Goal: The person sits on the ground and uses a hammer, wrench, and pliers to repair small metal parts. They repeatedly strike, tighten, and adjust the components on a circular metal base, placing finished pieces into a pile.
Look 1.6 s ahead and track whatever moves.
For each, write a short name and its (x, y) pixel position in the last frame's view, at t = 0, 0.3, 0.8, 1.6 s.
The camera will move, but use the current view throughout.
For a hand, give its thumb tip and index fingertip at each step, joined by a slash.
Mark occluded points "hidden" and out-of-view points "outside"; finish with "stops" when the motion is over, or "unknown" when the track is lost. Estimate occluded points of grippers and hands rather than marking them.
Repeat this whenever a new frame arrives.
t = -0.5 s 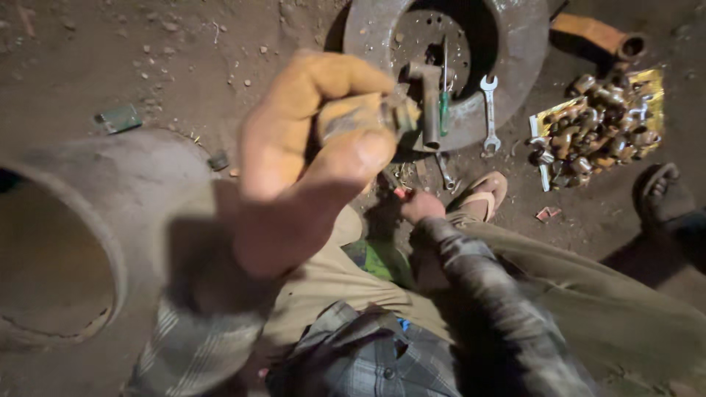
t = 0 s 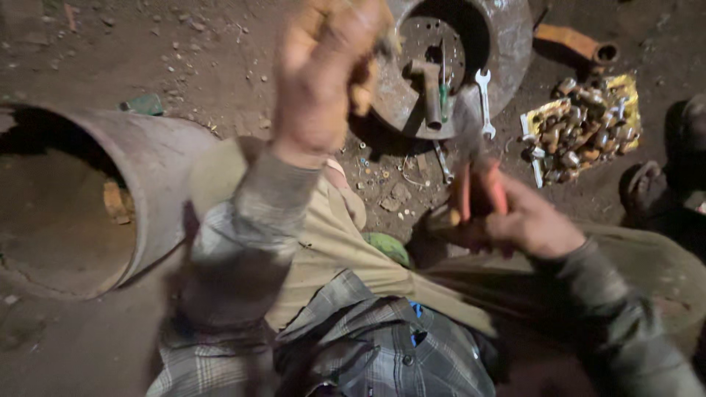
small brass metal fitting: (381, 44) (401, 80) (423, 101) (427, 108)
red-handled pliers: (474, 160) (440, 178) stops
left hand: (370, 18)/(376, 32) (417, 37)/(417, 49) (446, 63)/(437, 77) (442, 70)/(430, 80)
right hand: (473, 231)/(460, 199) (460, 243)/(441, 209) (461, 241)/(430, 190) (448, 237)/(443, 172)

